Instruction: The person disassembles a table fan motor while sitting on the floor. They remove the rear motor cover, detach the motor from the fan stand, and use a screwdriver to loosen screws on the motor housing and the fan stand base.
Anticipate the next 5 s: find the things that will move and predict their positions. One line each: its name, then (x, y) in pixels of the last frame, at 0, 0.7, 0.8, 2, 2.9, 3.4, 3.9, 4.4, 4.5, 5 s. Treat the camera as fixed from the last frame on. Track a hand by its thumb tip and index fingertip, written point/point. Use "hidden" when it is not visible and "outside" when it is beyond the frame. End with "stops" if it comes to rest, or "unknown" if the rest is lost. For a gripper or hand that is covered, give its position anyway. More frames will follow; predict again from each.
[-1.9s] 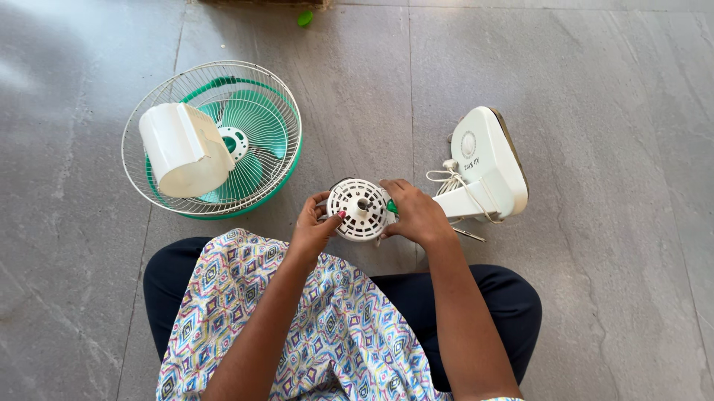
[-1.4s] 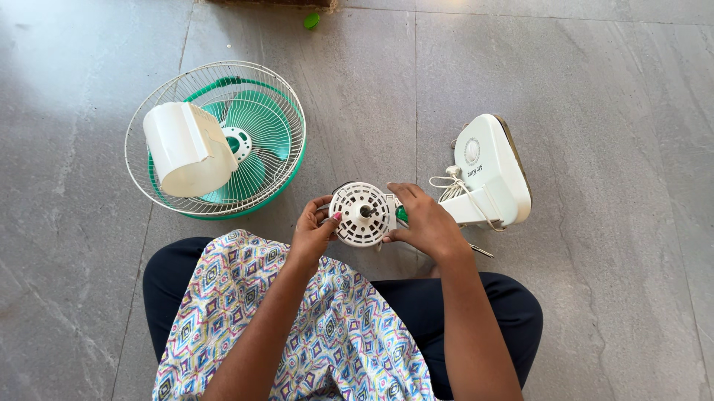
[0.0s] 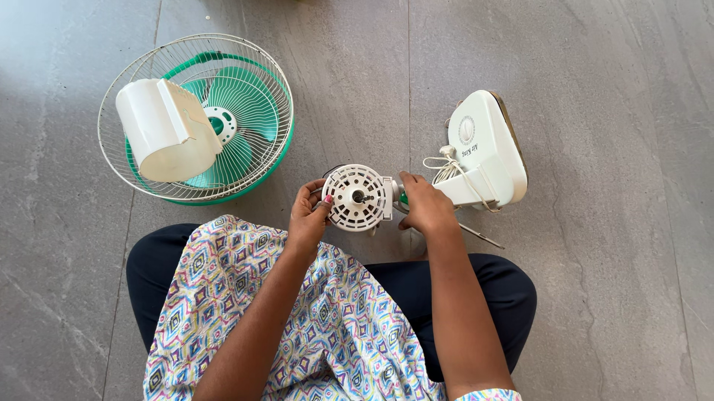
round white slotted motor cover: (356, 197) (356, 197) (357, 196) (361, 173) (349, 135) (337, 140) (336, 138) stops
left hand: (330, 198)/(327, 184) (331, 200)/(326, 188) (332, 203)/(326, 191) (330, 179)/(324, 163) (331, 138)/(321, 130) (322, 146)/(311, 137) (329, 150)/(314, 138) (350, 190)/(340, 168) (361, 209)/(347, 181) (355, 228)/(352, 187)
right hand: (401, 233)/(404, 172) (398, 220)/(398, 188) (396, 219)/(399, 188) (395, 218)/(400, 193) (400, 218)/(400, 193) (404, 218)/(405, 193) (403, 220)/(404, 195) (403, 215)/(405, 192) (403, 215)/(404, 192) (399, 210)/(408, 180)

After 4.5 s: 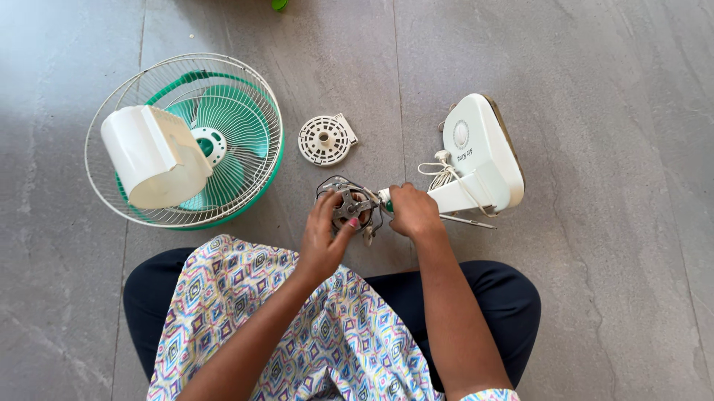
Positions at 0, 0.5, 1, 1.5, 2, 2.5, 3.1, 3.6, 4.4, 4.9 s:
white fan stand with base: (480, 162) (480, 163) (472, 165) (469, 168) (466, 166) (466, 162) (469, 164) (467, 168) (467, 181) (466, 172)
green-handled screwdriver: (389, 206) (402, 207) (402, 209) (407, 217) (408, 218) (407, 217) (403, 219) (404, 222) (399, 217) (397, 221)
left hand: (353, 222)/(337, 194) (349, 239)/(343, 199) (349, 238)/(336, 198) (353, 242)/(326, 195) (354, 242)/(328, 198) (353, 244)/(331, 200) (342, 239)/(337, 203) (350, 254)/(335, 206) (354, 257)/(352, 215) (334, 244)/(339, 212)
right hand: (396, 222)/(396, 199) (391, 219)/(399, 187) (391, 230)/(392, 189) (402, 241)/(403, 200) (401, 238)/(401, 200) (406, 235)/(401, 199) (406, 234)/(402, 203) (407, 239)/(403, 209) (401, 233)/(400, 207) (401, 233)/(400, 208)

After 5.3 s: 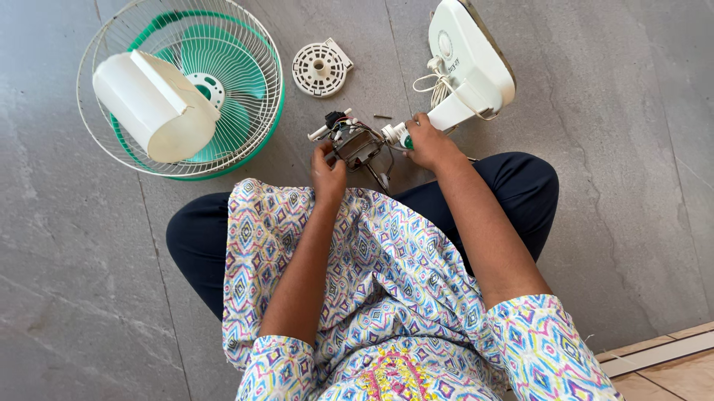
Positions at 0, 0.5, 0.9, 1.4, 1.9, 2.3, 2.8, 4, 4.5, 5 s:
metal fan motor with wires: (356, 144) (355, 139) (356, 144) (354, 137) (357, 141) (357, 144) (356, 139) (360, 126) (367, 136) (363, 135)
white fan stand with base: (470, 71) (466, 70) (468, 65) (475, 57) (475, 57) (475, 57) (465, 55) (482, 62) (497, 71) (497, 72)
green-handled screwdriver: (408, 143) (405, 143) (401, 141) (382, 140) (379, 148) (382, 147) (491, 49) (534, 61) (542, 81) (431, 127)
left hand: (340, 161)/(329, 143) (337, 151)/(335, 154) (331, 148)/(341, 152) (332, 147)/(334, 145) (336, 146)/(336, 146) (334, 147)/(335, 148) (367, 137)/(341, 140) (377, 144)/(342, 114) (380, 154)/(347, 122) (378, 153)/(345, 123)
right hand: (406, 157)/(408, 124) (398, 149)/(398, 126) (392, 146)/(391, 124) (372, 162)/(374, 117) (373, 165)/(375, 119) (372, 161)/(376, 117) (463, 57)/(497, 23) (497, 69)/(521, 56) (514, 80)/(551, 55) (404, 129)/(411, 119)

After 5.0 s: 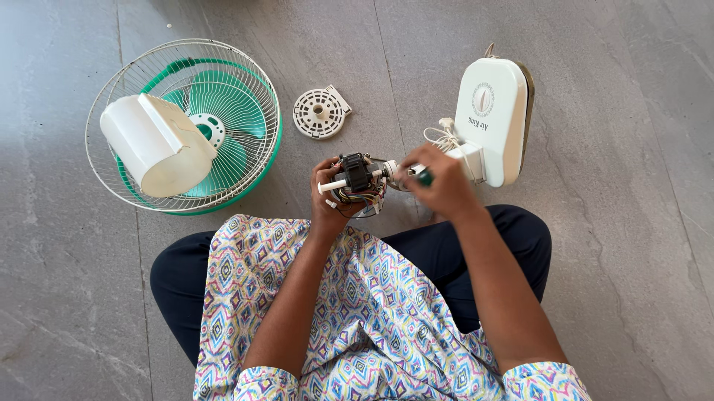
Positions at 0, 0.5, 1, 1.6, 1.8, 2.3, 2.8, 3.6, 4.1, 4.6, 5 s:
metal fan motor with wires: (358, 180) (357, 179) (358, 183) (359, 185) (360, 187) (359, 189) (361, 191) (360, 198) (359, 200) (353, 187) (350, 183)
white fan stand with base: (490, 128) (490, 128) (485, 128) (487, 126) (489, 125) (490, 124) (491, 123) (491, 130) (485, 128) (475, 114) (468, 105)
green-handled screwdriver: (424, 177) (391, 205) (406, 186) (396, 191) (397, 192) (398, 193) (413, 182) (538, 117) (531, 116) (513, 105) (504, 90)
left hand: (373, 199)/(341, 168) (371, 198)/(339, 165) (373, 203)/(342, 168) (364, 209)/(330, 156) (347, 220)/(336, 163) (328, 195)/(330, 176) (328, 175)/(353, 181) (323, 178)/(347, 176) (343, 185)/(344, 172) (333, 172)/(336, 159) (339, 170)/(334, 156)
right hand: (397, 177)/(404, 168) (373, 212)/(373, 203) (377, 190)/(387, 175) (374, 196)/(380, 175) (375, 197)/(380, 177) (377, 198)/(382, 179) (393, 191)/(397, 170) (507, 108)/(529, 115) (494, 114)/(524, 105) (484, 97)/(512, 98) (475, 85)/(501, 84)

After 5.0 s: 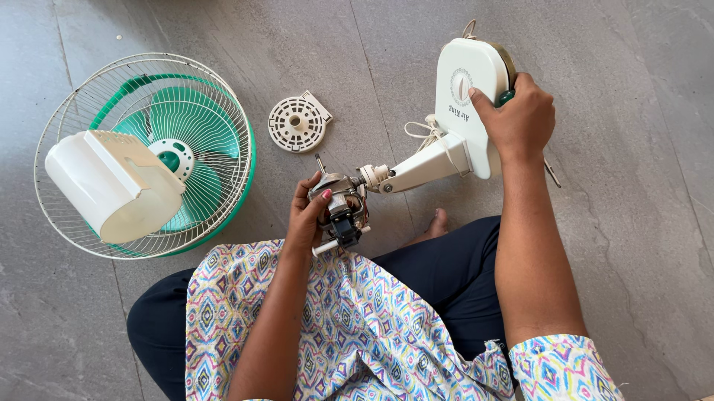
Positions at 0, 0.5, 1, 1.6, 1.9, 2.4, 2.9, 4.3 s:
white fan stand with base: (465, 117) (460, 113) (456, 110) (457, 109) (456, 108) (457, 105) (459, 100) (454, 82)
green-handled screwdriver: (507, 98) (496, 86) (485, 79) (481, 74) (480, 73) (480, 74) (498, 88) (407, 208)
left hand: (326, 194)/(320, 178) (328, 190)/(317, 168) (328, 193)/(313, 170) (330, 197)/(316, 178) (333, 198)/(317, 177) (334, 198)/(319, 175) (333, 193)/(318, 169) (354, 222)/(306, 201)
right hand: (473, 92)/(503, 90) (460, 84)/(493, 78) (453, 79)/(484, 73) (450, 79)/(481, 65) (450, 77)/(481, 62) (449, 78)/(480, 57) (468, 83)/(500, 59) (375, 206)/(404, 206)

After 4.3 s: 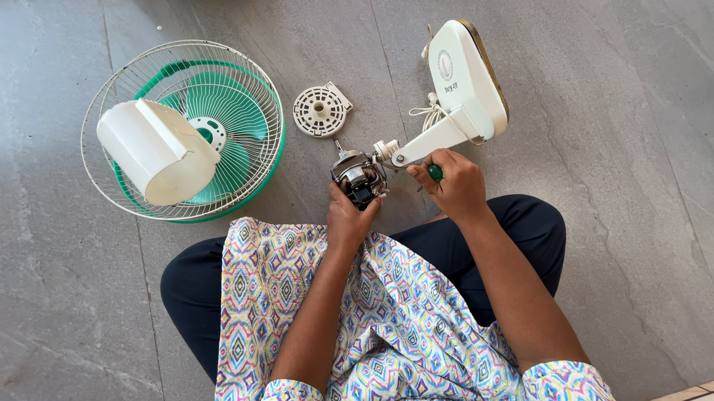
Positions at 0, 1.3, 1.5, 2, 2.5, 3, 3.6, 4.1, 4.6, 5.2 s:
metal fan motor with wires: (358, 178) (354, 144) (354, 141) (350, 128) (351, 131) (353, 135) stops
green-handled screwdriver: (435, 173) (432, 108) (419, 80) (392, 81) (386, 85) (379, 94) (376, 107) (381, 93) (386, 85) (386, 81)
left hand: (378, 199)/(332, 181) (371, 165)/(342, 148) (369, 158)/(335, 137) (364, 142)/(339, 108) (366, 147)/(340, 116) (370, 151)/(343, 120) (371, 155)/(346, 127) (371, 156)/(346, 128) (373, 159)/(347, 129) (372, 158)/(338, 125)
right hand: (408, 169)/(431, 174) (471, 88)/(456, 100) (460, 56)/(447, 68) (419, 76)/(416, 81) (413, 93)/(409, 93) (383, 107)/(398, 93) (377, 137)/(387, 104) (398, 102)/(391, 72) (394, 103)/(405, 86) (399, 99)/(415, 86)

